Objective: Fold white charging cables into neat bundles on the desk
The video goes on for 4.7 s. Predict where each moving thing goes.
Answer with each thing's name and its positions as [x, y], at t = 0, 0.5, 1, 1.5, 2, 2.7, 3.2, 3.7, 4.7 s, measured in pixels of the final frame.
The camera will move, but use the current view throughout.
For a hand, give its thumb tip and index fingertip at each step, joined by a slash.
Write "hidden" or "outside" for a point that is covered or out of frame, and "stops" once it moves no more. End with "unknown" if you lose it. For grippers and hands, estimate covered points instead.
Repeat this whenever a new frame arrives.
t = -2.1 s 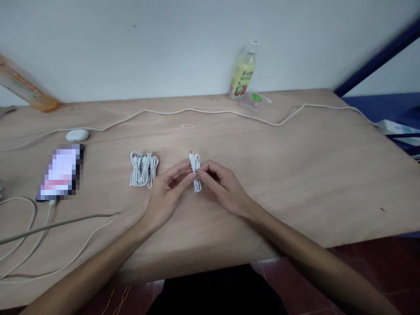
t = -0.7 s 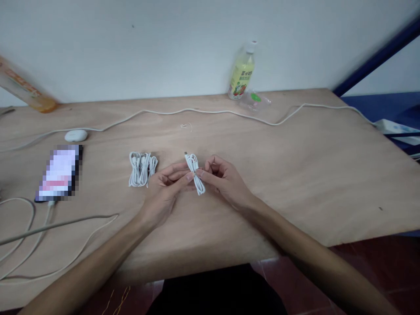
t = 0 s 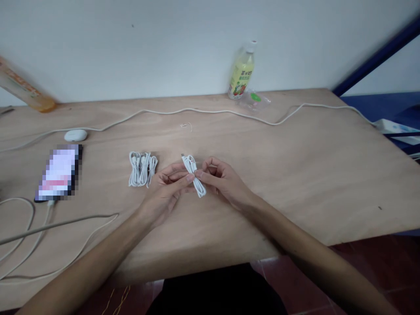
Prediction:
left hand: [198, 175]/[193, 166] [198, 174]/[195, 165] [194, 170]/[189, 163] [194, 170]/[188, 161] [192, 165]/[192, 163] [197, 172]/[197, 169] [197, 172]/[196, 162] [196, 171]/[193, 161] [183, 158]/[179, 156]
right hand: [192, 171]/[204, 176] [193, 170]/[198, 177] [196, 165]/[194, 186] [190, 181]/[192, 198] [192, 173]/[193, 196] [194, 176]/[192, 193] [196, 173]/[201, 198] [194, 173]/[201, 190] [196, 170]/[209, 190]

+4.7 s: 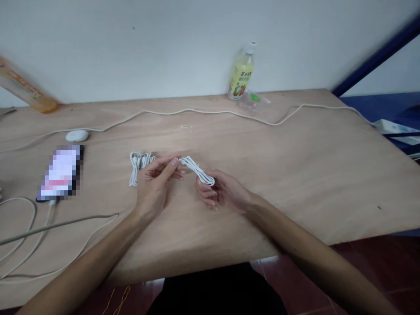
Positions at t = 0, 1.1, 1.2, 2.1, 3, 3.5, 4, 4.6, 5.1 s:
left hand: [183, 158]/[179, 156] [191, 165]/[182, 168] [191, 165]/[183, 168] [186, 163]/[182, 159] [193, 166]/[192, 159] [194, 168]/[194, 161] [191, 168]/[189, 157] [192, 168]/[189, 158] [194, 170]/[189, 160]
right hand: [196, 170]/[209, 190] [196, 174]/[210, 190] [196, 173]/[210, 189] [196, 173]/[209, 189] [192, 176]/[188, 189] [194, 170]/[196, 184] [192, 173]/[198, 185] [198, 172]/[195, 169] [198, 173]/[194, 176]

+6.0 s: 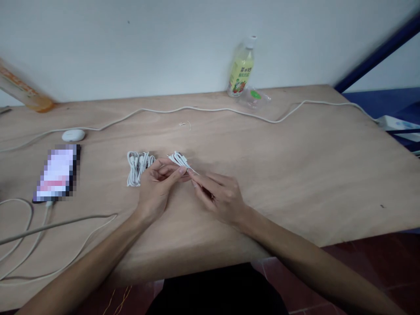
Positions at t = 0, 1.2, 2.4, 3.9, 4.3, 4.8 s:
left hand: [190, 167]/[178, 168] [196, 172]/[190, 159] [199, 175]/[189, 160] [195, 173]/[186, 154] stops
right hand: [197, 181]/[182, 175] [192, 180]/[194, 171] [196, 178]/[195, 182] [192, 178]/[195, 182] [188, 176]/[201, 175] [189, 177]/[197, 172]

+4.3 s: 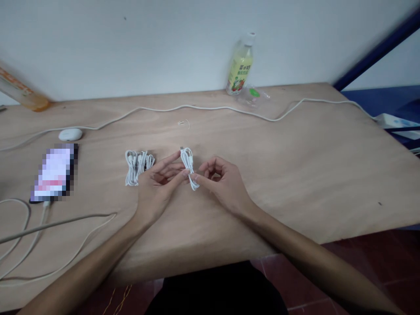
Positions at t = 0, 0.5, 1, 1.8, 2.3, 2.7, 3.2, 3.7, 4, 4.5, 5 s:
white bundled charging cable: [190, 169] [191, 170] [196, 178] [199, 166] [202, 166] [199, 165] [200, 166] [197, 168] [200, 167] [218, 157] [218, 160]
left hand: [193, 170]/[185, 153] [193, 170]/[186, 152] [198, 176]/[200, 162] [194, 172]/[197, 161] [196, 173]/[199, 173] [198, 171]/[198, 183] [203, 179]/[205, 187] [200, 179]/[203, 189] [201, 175]/[198, 188] [198, 174]/[202, 179] [200, 176]/[203, 183]
right hand: [187, 175]/[200, 174] [188, 175]/[196, 171] [195, 162]/[196, 164] [200, 158]/[202, 161] [199, 160]/[200, 160] [197, 160]/[197, 169] [196, 161]/[201, 172] [196, 164]/[197, 173] [197, 160]/[201, 171] [215, 154]/[217, 159] [217, 156]/[220, 163]

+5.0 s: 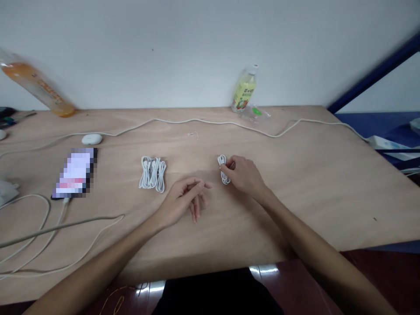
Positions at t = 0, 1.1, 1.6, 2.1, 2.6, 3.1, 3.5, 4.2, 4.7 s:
white bundled charging cable: [224, 169] [221, 171] [207, 180] [209, 185] [229, 169] [229, 168] [230, 168] [227, 167] [221, 168]
left hand: [210, 182]/[210, 189] [209, 184]/[209, 189] [214, 188]/[209, 188] [218, 195]/[207, 194] [213, 188]/[209, 186] stops
right hand: [222, 166]/[225, 172] [213, 165]/[223, 175] [203, 172]/[210, 185] [203, 181]/[207, 181] [228, 165]/[229, 168] [226, 167]/[228, 164] [228, 166]/[229, 164] [225, 165]/[228, 167] [218, 168]/[221, 168]

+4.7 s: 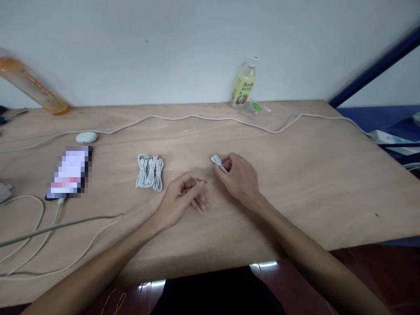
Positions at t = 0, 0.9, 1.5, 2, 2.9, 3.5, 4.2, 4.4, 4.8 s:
white bundled charging cable: [220, 165] [230, 164] stops
left hand: [210, 184]/[206, 185] [210, 184]/[207, 185] [210, 182]/[207, 184] [210, 184]/[206, 185] [206, 182]/[204, 186] [152, 166]/[147, 171] [153, 168]/[147, 174] stops
right hand: [217, 166]/[220, 165] [226, 163]/[230, 164] [225, 158]/[230, 162] [225, 159]/[229, 162] [227, 161]/[230, 161] [225, 155]/[231, 158] stops

